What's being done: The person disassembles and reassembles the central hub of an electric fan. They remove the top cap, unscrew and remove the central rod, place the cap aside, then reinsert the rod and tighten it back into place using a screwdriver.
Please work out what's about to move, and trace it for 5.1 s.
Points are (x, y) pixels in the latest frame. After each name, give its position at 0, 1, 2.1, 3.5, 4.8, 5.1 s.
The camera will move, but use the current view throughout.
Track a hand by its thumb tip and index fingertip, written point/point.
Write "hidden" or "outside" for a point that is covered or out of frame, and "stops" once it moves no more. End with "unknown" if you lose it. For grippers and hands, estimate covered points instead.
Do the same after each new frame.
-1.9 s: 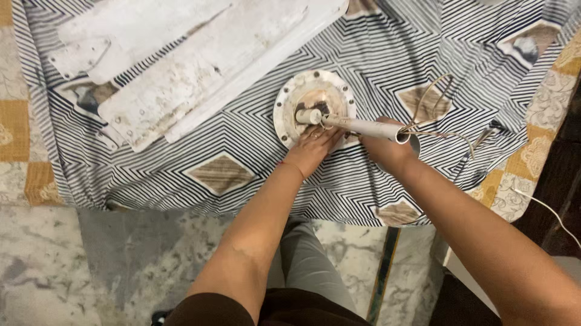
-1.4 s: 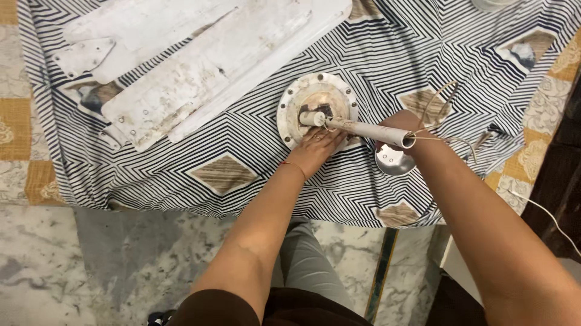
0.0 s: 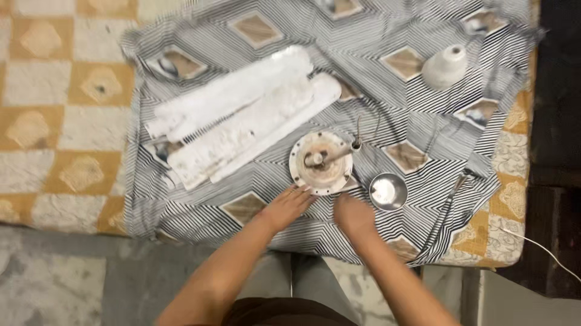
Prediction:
white fan motor hub with rod: (321, 162) (321, 162) (304, 155) (300, 164) stops
yellow screwdriver: hidden (344, 304) hidden (323, 199) (316, 194) (317, 195)
left hand: (299, 209)/(313, 195) (170, 197)/(186, 177) (297, 158)/(311, 128) (273, 184)/(288, 172) (273, 192)/(289, 174) (270, 194)/(289, 174)
right hand: (340, 203)/(344, 206) (329, 308)/(343, 307) (293, 158)/(298, 148) (319, 202)/(322, 198) (320, 196)/(322, 200) (320, 194)/(318, 208)

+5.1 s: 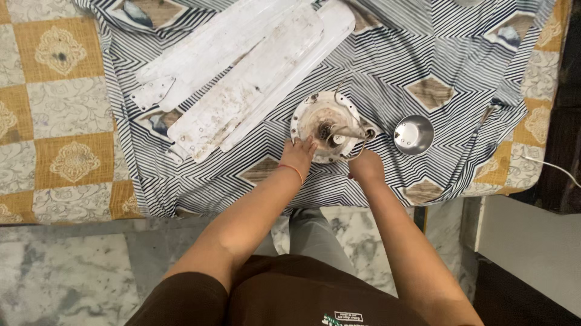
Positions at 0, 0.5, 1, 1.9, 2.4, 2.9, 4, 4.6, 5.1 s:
yellow screwdriver: (351, 160) (352, 161) (353, 161) (348, 157) (352, 161) (357, 166) (351, 163) (360, 158) (376, 168)
right hand: (353, 158)/(352, 173) (360, 155)/(363, 148) (353, 165)/(363, 174) (359, 160)/(353, 159) (362, 164)/(365, 165) (346, 158)/(366, 170) (345, 165)/(363, 164) (366, 166)/(373, 164) (341, 157)/(346, 162)

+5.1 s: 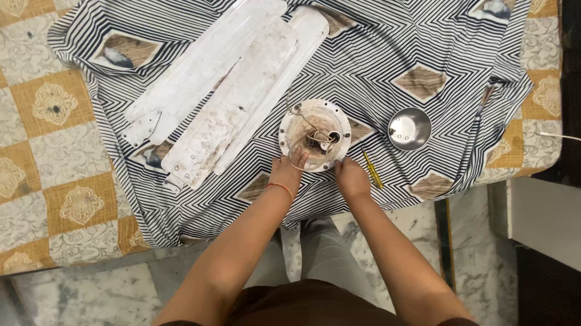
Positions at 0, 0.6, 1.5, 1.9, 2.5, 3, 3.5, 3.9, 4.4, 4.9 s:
right hand: (337, 162)/(344, 166) (333, 163)/(343, 164) (337, 171)/(337, 161) (332, 161)/(337, 166) (335, 166)/(334, 164) (334, 166)/(331, 164) (336, 170)/(333, 161) (329, 164)/(335, 164) (332, 169)/(330, 164) (343, 162)/(332, 157)

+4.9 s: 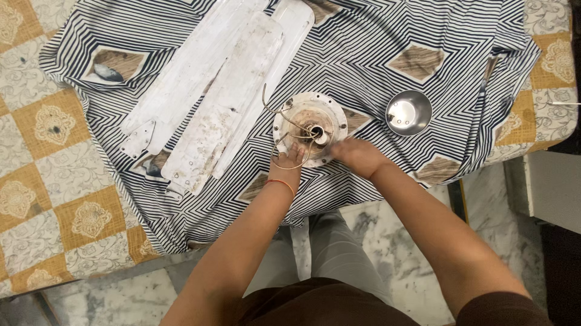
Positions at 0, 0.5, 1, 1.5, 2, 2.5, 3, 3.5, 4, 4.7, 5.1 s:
yellow screwdriver: (370, 156) (368, 151) (372, 159) (372, 159) (372, 159) (372, 159) (372, 159) (372, 159) (372, 159) (371, 151) (362, 147)
left hand: (292, 167)/(302, 147) (293, 168)/(302, 148) (292, 169)/(302, 147) (292, 168)/(301, 147) (291, 169)/(299, 147) (292, 167)/(300, 146) (291, 170)/(300, 147) (291, 167)/(301, 147) (290, 166)/(301, 145) (290, 162)/(302, 142) (303, 165)/(325, 144)
right hand: (342, 154)/(330, 150) (368, 158)/(374, 154) (328, 165)/(327, 157) (321, 161)/(322, 157) (324, 163)/(325, 158) (325, 166)/(323, 156) (325, 168)/(321, 156) (324, 165)/(322, 156) (324, 166)/(321, 157) (370, 165)/(380, 157) (363, 155)/(368, 150)

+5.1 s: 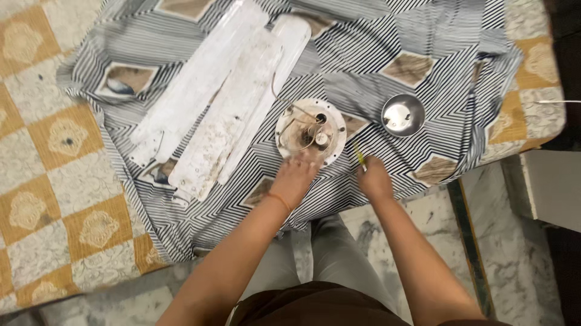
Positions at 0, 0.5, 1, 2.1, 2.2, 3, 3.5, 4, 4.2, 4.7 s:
white fan motor hub with rod: (311, 133) (323, 141) (321, 139) (321, 137) (321, 135) (323, 138) (322, 137) (321, 134) (323, 133) (326, 131)
yellow screwdriver: (360, 160) (354, 170) (351, 173) hidden hidden hidden hidden (365, 168) (382, 160) (388, 162)
left hand: (305, 177)/(324, 156) (352, 107)/(371, 62) (337, 98)/(363, 72) (348, 110)/(385, 68) (347, 107)/(386, 67) (338, 108)/(377, 77) (334, 108)/(377, 77) (332, 107)/(372, 76) (333, 108)/(368, 79) (334, 106)/(369, 84)
right hand: (362, 167)/(367, 163) (353, 171)/(358, 167) (350, 172)/(356, 170) (337, 157)/(337, 156) (333, 161)/(333, 160) (336, 161)/(335, 160) (329, 159)/(332, 160) (366, 159)/(364, 151) (374, 157)/(381, 154) (323, 170)/(332, 161)

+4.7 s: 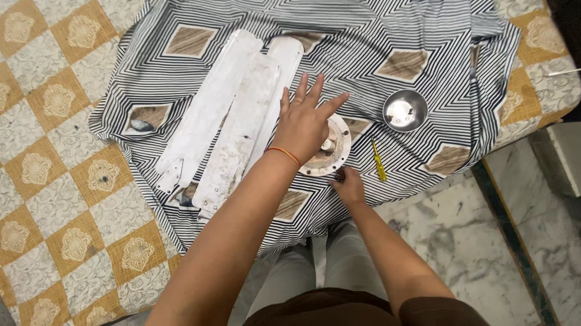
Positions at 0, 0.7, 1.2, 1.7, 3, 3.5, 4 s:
yellow screwdriver: (379, 162) (379, 162) (379, 162) (379, 162) hidden (371, 157) (361, 147)
left hand: (320, 119)/(348, 94) (321, 121)/(348, 100) (319, 121)/(344, 102) (330, 119)/(344, 104) (326, 129)/(326, 113) (350, 116)/(351, 100) (354, 113)/(351, 100)
right hand: (331, 182)/(339, 172) (340, 171)/(344, 175) (382, 146)/(382, 144) (372, 159)/(372, 151) (317, 149)/(312, 137) (377, 165)/(379, 159) (362, 160)/(368, 156)

